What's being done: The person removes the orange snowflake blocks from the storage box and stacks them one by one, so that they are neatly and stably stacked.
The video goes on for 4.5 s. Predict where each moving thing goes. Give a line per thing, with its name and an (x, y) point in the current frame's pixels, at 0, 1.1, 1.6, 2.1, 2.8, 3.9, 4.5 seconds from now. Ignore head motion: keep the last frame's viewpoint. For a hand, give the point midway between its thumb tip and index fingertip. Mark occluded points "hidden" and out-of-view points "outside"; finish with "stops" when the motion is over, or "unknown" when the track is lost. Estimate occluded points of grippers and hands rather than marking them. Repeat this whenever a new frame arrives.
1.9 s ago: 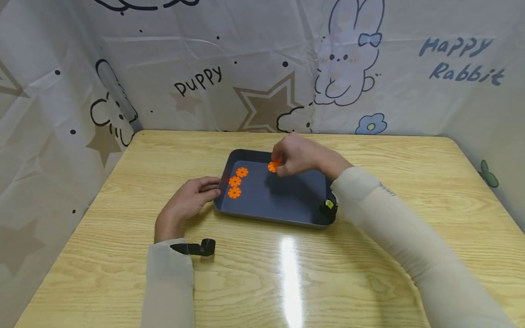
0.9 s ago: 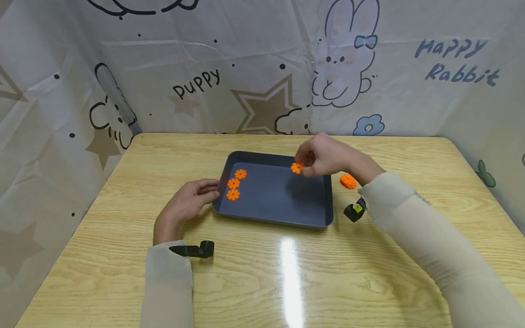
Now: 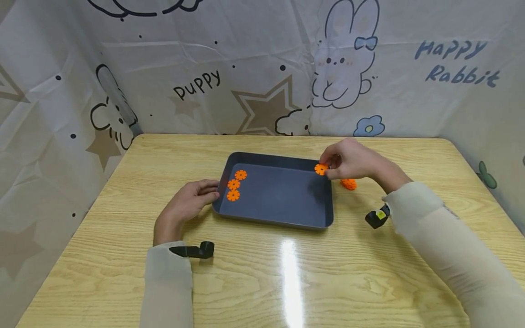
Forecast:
orange snowflake block: (321, 169) (342, 171) (348, 176) (348, 180) stops
right hand: (322, 170) (343, 172) (348, 177) (348, 179) (347, 176) (328, 164) (313, 159)

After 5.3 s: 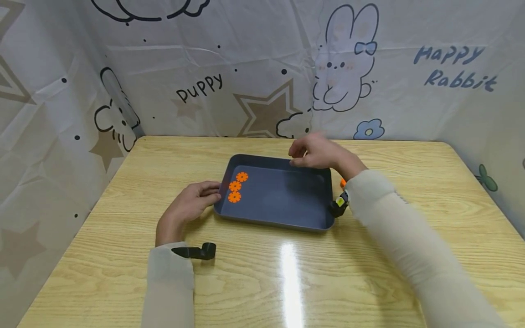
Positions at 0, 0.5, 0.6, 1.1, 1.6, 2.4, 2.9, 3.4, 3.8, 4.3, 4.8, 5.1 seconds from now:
right hand: (290, 161) (277, 164) (275, 163) (263, 166) (253, 169) (244, 175) (242, 178) stops

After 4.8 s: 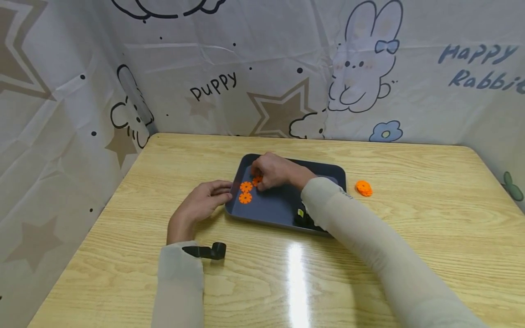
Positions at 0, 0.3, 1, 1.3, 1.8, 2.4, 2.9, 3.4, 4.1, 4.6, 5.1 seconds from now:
orange snowflake block: (258, 181) (258, 181) (264, 175) (271, 169) (282, 168) (299, 169) (316, 169) (334, 172) (357, 176) (364, 180) (364, 185)
right hand: (255, 181) (256, 181) (263, 174) (269, 169) (280, 168) (297, 169) (314, 171) (331, 172) (354, 176) (360, 179) (361, 183)

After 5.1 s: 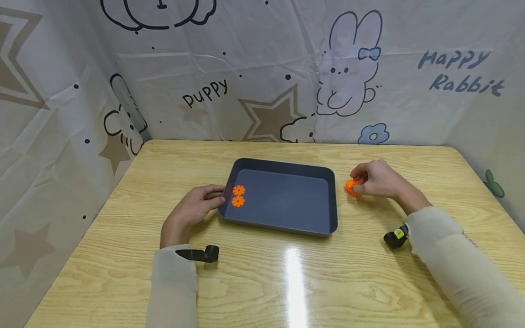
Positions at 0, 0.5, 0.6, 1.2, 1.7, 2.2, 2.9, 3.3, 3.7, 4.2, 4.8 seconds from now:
right hand: (349, 184) (350, 184) (350, 183) (339, 172) (328, 169) (316, 166) (294, 164) (281, 165) (272, 168) (262, 173) (251, 178)

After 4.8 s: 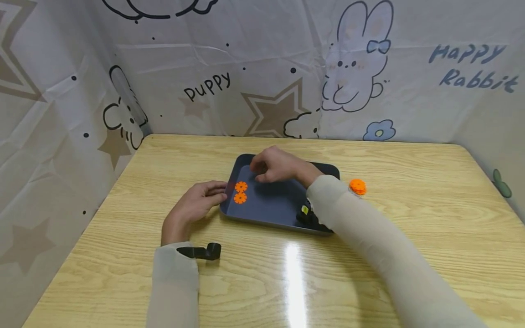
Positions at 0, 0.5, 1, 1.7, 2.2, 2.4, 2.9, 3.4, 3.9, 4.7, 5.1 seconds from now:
right hand: (254, 175) (247, 181) (243, 186) (242, 185) (242, 185) (244, 185) (245, 185) (248, 184) stops

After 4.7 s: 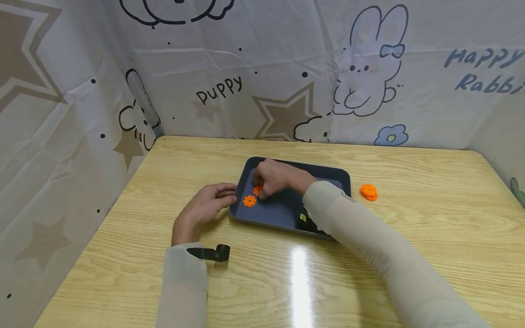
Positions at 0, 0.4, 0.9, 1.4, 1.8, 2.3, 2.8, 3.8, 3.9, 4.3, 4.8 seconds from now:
orange snowflake block: (258, 190) (260, 187) (266, 179) (279, 173) (289, 170) (300, 170) (314, 170) (347, 175) (350, 175) (361, 177) (367, 182)
right hand: (258, 191) (260, 187) (266, 180) (278, 175) (288, 172) (299, 172) (312, 173) (345, 175) (349, 176) (359, 178) (364, 182)

